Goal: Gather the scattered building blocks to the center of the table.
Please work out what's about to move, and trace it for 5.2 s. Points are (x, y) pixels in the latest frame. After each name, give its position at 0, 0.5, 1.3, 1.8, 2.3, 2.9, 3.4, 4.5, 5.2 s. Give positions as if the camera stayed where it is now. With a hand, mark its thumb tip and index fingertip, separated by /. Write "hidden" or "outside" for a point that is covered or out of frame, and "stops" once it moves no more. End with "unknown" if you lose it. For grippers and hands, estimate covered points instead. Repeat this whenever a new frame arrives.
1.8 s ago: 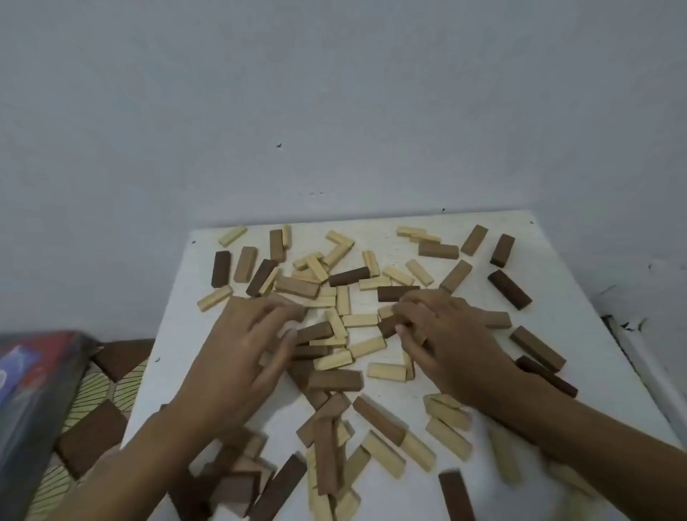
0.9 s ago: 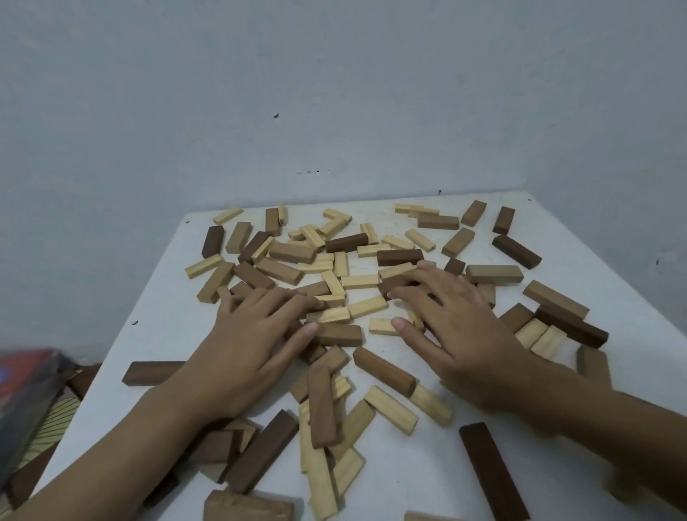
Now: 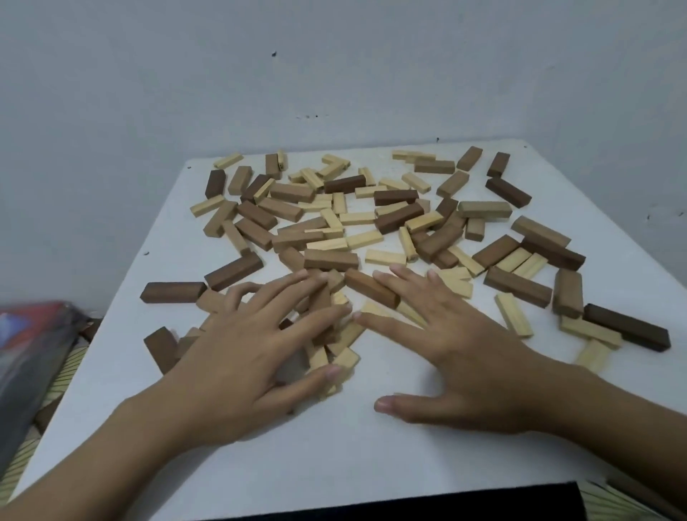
heap of wooden blocks: (360, 258) (352, 243) (361, 240) (369, 247) (372, 243) (352, 225) (342, 212) (303, 223) (300, 225)
tan wooden block: (270, 365) (270, 365) (270, 365) (270, 365) (295, 349) (277, 299) (267, 273) (273, 271) (273, 271)
pale yellow wooden block: (341, 368) (335, 374) (335, 374) (332, 359) (331, 338) (312, 308) (303, 277) (308, 264) (308, 264)
left hand: (336, 360)/(347, 307) (349, 314)/(348, 283) (343, 295)/(339, 271) (239, 369)/(234, 286) (249, 351)/(247, 285) (240, 297)/(248, 252) (231, 276)/(242, 236) (247, 164)/(236, 145) (255, 169)/(245, 164)
right hand: (379, 400)/(352, 309) (371, 302)/(365, 271) (354, 315)/(341, 266) (332, 373)/(301, 308) (333, 358)/(305, 291) (300, 314)/(293, 272) (291, 278)/(286, 241) (250, 166)/(255, 151) (250, 167)/(266, 158)

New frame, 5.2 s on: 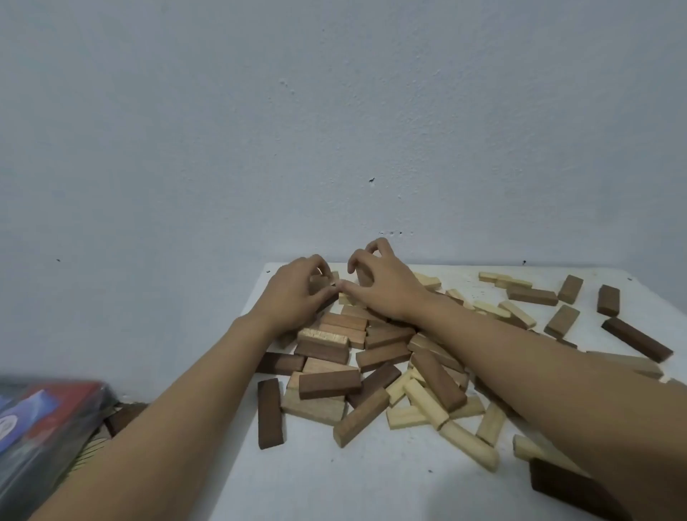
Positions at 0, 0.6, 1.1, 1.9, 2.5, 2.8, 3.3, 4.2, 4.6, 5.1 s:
heap of wooden blocks: (381, 349) (381, 355) (388, 356) (424, 333) (489, 367) (508, 387) (507, 374) (457, 339) (476, 347) (481, 354)
tan wooden block: (361, 417) (361, 417) (361, 417) (365, 431) (370, 429) (370, 429) (370, 429) hidden hidden hidden
olive tan wooden block: (625, 364) (625, 364) (625, 364) (625, 364) (625, 364) (625, 364) (625, 364) (625, 364) (596, 336) (570, 310)
left hand: (340, 284)/(329, 278) (340, 297)/(335, 288) (368, 295)/(357, 295) (406, 362)/(403, 318) (581, 505)/(533, 416) outside/(600, 460) outside/(659, 396) (626, 369)/(585, 325) (589, 311)/(551, 278) (569, 306)/(545, 297)
right hand: (337, 283)/(351, 273) (349, 280)/(363, 283) (382, 291)/(391, 306) (408, 384)/(397, 357) outside/(641, 427) outside outside (670, 390)/(634, 343) (593, 312)/(589, 282) (577, 289)/(572, 294)

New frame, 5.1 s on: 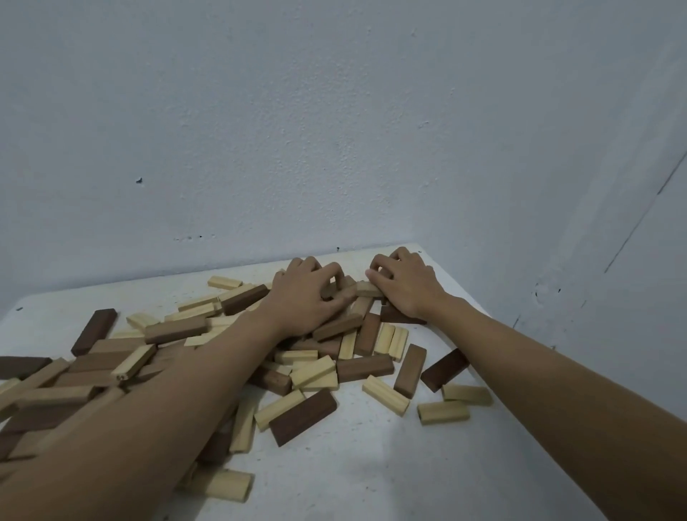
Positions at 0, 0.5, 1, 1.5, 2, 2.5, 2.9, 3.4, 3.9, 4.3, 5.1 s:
heap of wooden blocks: (290, 349) (292, 347) (294, 348) (284, 347) (237, 357) (221, 374) (209, 380) (225, 374) (230, 347) (229, 357) (204, 380)
olive tan wooden block: (368, 289) (375, 285) (382, 280) (376, 268) (338, 306) (275, 369) (275, 369) (275, 369) hidden hidden hidden
left hand: (354, 289)/(341, 282) (354, 292)/(339, 283) (356, 285)/(340, 279) (323, 266)/(318, 259) (223, 327)/(224, 315) (182, 497)/(222, 407) outside/(224, 440) (229, 455)/(226, 407) (210, 310)/(197, 293) (212, 347)/(208, 304) outside/(61, 442)
right hand: (368, 270)/(370, 274) (357, 281)/(373, 285) (363, 283)/(374, 279) (358, 277)/(365, 261) (248, 335)/(256, 310) (292, 452)/(275, 381) (263, 466)/(264, 415) (272, 428)/(284, 393) (242, 302)/(272, 293) (243, 303)/(254, 294) outside/(69, 438)

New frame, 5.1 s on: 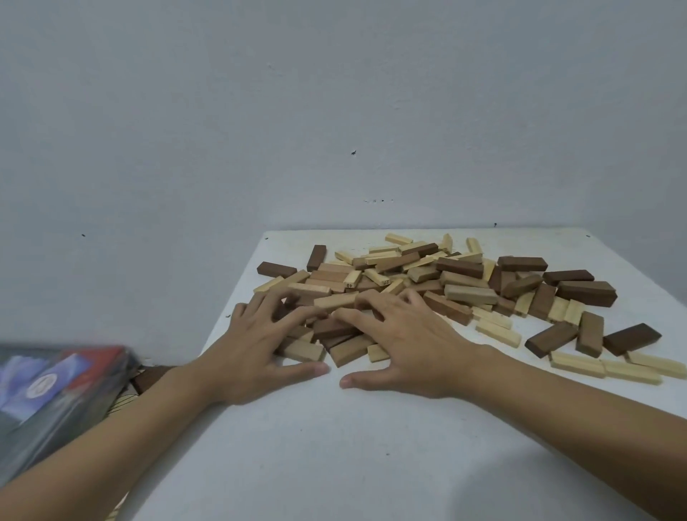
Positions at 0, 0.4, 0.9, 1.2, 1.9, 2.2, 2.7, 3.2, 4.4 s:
heap of wooden blocks: (424, 290) (422, 291) (421, 290) (423, 291) (414, 283) (420, 279) (409, 278) (433, 272) (426, 277)
left hand: (326, 367)/(333, 309) (329, 371)/(322, 334) (331, 363)/(322, 329) (328, 357)/(324, 329) (395, 258)/(377, 248) (418, 270)/(405, 255) (347, 248)/(345, 242) (294, 284)/(293, 265) (319, 302)/(319, 292)
right hand: (341, 374)/(334, 311) (338, 358)/(342, 324) (343, 346)/(354, 325) (343, 351)/(347, 324) (411, 248)/(421, 245) (431, 255)/(438, 254) (396, 254)/(400, 243) (304, 257)/(308, 251) (324, 260)/(324, 253)

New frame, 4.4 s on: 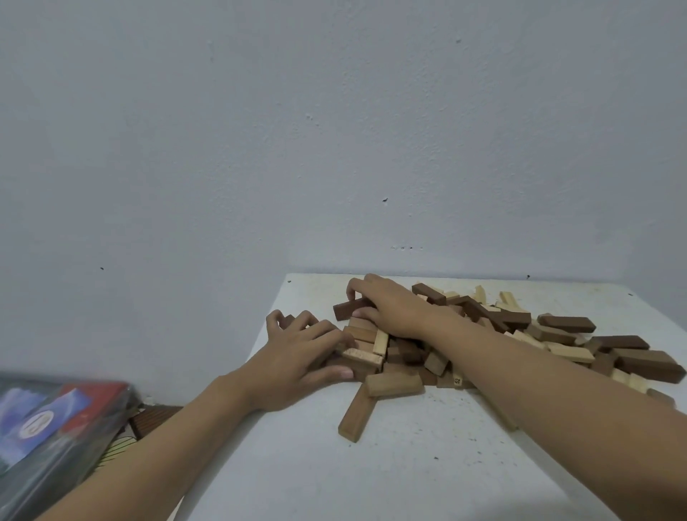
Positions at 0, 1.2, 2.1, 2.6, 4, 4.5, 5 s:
heap of wooden blocks: (467, 338) (467, 342) (489, 347) (488, 345) (468, 340) (465, 336) (441, 327)
left hand: (353, 363)/(350, 349) (450, 313)/(428, 309) (308, 371)/(321, 354) (342, 348)/(345, 344) (678, 462)/(658, 409) (666, 422)/(653, 397) (617, 320)/(611, 304)
right hand: (352, 311)/(353, 302) (502, 313)/(490, 308) (375, 423)/(358, 383) (366, 411)/(370, 403) outside/(674, 383) (664, 413)/(633, 351) (658, 354)/(655, 336)

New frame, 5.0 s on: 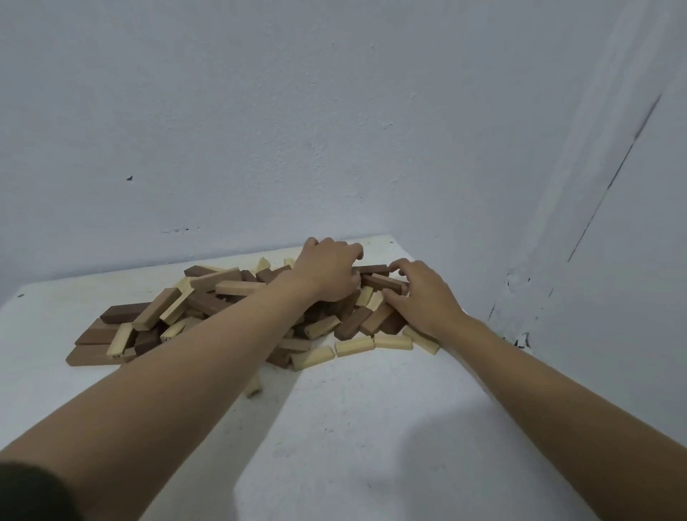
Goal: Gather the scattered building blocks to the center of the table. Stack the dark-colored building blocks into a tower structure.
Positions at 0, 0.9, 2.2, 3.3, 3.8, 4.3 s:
dark brown wooden block: hidden hidden (156, 446) (144, 478) (147, 479) (164, 472)
medium brown wooden block: hidden hidden (213, 394) (226, 447) (231, 430) (231, 430)
dark brown wooden block: hidden hidden (205, 420) (225, 475) (221, 468) (229, 453)
left hand: (358, 267)/(359, 254) (363, 242)/(347, 255) (129, 422)/(167, 416) (147, 514)/(162, 440) (147, 515)/(178, 437) (173, 518)/(195, 422)
right hand: (386, 289)/(388, 274) (391, 273)/(389, 267) (211, 419)/(200, 413) (218, 450)/(186, 451) (198, 463)/(189, 438) (205, 469)/(214, 425)

